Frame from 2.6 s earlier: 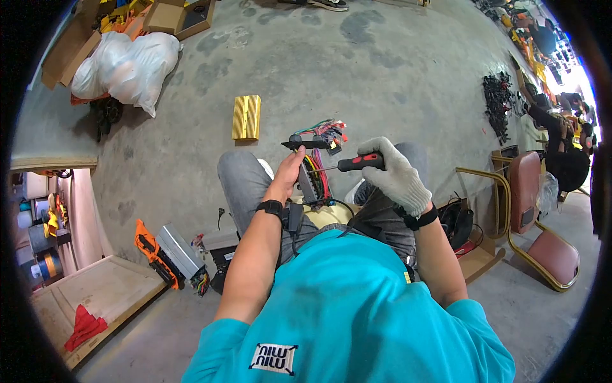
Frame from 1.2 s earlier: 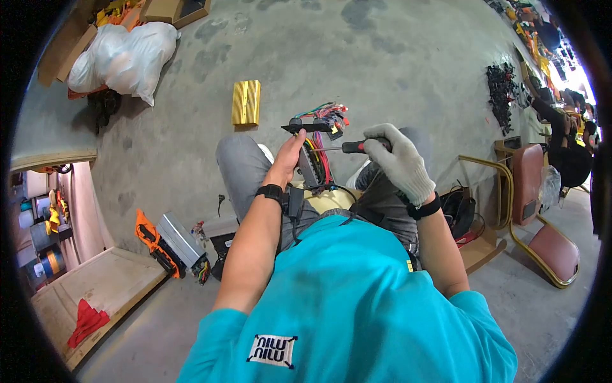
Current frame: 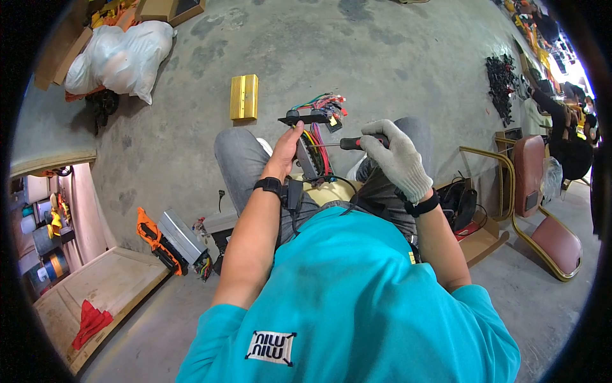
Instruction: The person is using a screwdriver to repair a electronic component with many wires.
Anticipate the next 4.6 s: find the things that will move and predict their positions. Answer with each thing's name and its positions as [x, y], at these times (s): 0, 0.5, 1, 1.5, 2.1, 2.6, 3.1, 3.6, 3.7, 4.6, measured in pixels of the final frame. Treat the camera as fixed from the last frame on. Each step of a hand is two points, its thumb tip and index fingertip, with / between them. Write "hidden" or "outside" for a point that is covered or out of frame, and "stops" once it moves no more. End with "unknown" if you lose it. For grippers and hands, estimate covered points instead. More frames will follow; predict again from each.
red and black screwdriver: [350, 144] [357, 130] [339, 126] [328, 136] stops
left hand: [298, 120]/[308, 128] [299, 121]/[309, 128] [299, 121]/[309, 128] [297, 122]/[309, 128] [312, 148]/[307, 138] [313, 148]/[311, 136] [311, 145]/[310, 137] [305, 137]/[305, 131] [295, 131]/[292, 129] [301, 123]/[306, 135]
right hand: [362, 142]/[365, 133] [381, 125]/[372, 126] [332, 145]/[331, 143] [318, 152]/[320, 147] [317, 150]/[325, 142] [318, 150]/[326, 143] stops

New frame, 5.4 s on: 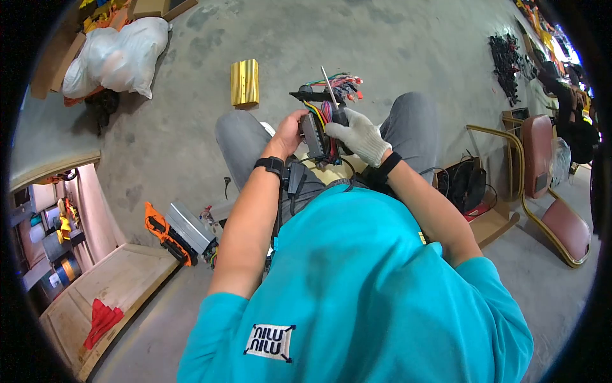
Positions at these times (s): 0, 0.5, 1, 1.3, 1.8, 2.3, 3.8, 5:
red and black screwdriver: [338, 111] [336, 117] [334, 119] [332, 119] [332, 118] [346, 108] [352, 135] [352, 138]
right hand: [327, 129]/[328, 118] [329, 136]/[332, 130] [327, 137]/[328, 127] [326, 137]/[328, 126] [328, 136]/[329, 121] [341, 127]/[345, 117] [359, 142]/[355, 133] [362, 146]/[356, 136]

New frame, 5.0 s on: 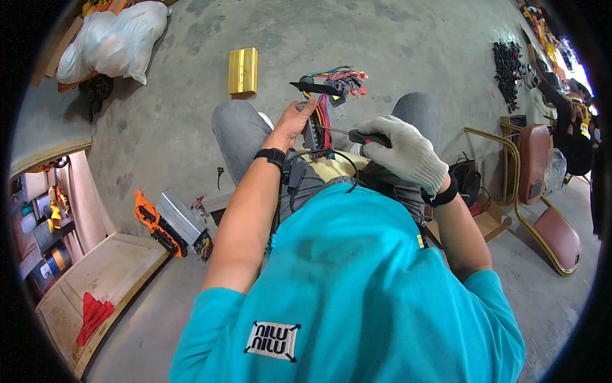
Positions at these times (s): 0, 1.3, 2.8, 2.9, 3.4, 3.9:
red and black screwdriver: [357, 136] [354, 126] [350, 121] [351, 121] [352, 120] [353, 116]
right hand: [367, 145]/[361, 134] [366, 122]/[366, 127] [359, 117]/[368, 103] [364, 114]/[371, 103] [367, 119]/[372, 101] [369, 112]/[370, 97]

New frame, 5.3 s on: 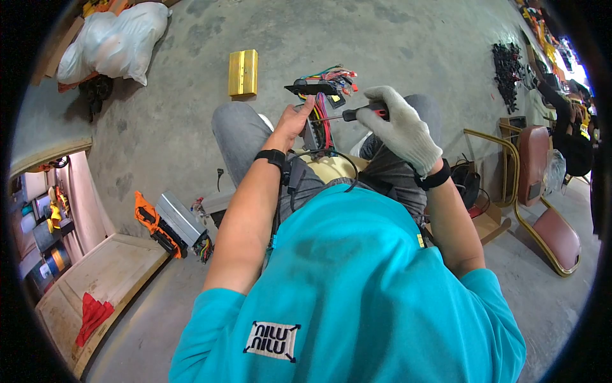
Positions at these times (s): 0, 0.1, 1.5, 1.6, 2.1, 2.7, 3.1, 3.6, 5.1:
left hand: [311, 96]/[306, 113] [310, 96]/[305, 112] [310, 96]/[293, 109] stops
right hand: [369, 108]/[367, 95] [369, 116]/[368, 102] [373, 113]/[373, 98] [369, 120]/[368, 106] [370, 116]/[367, 97] [373, 119]/[367, 101] [376, 122]/[368, 104] [374, 115]/[373, 99] [370, 117]/[369, 105]

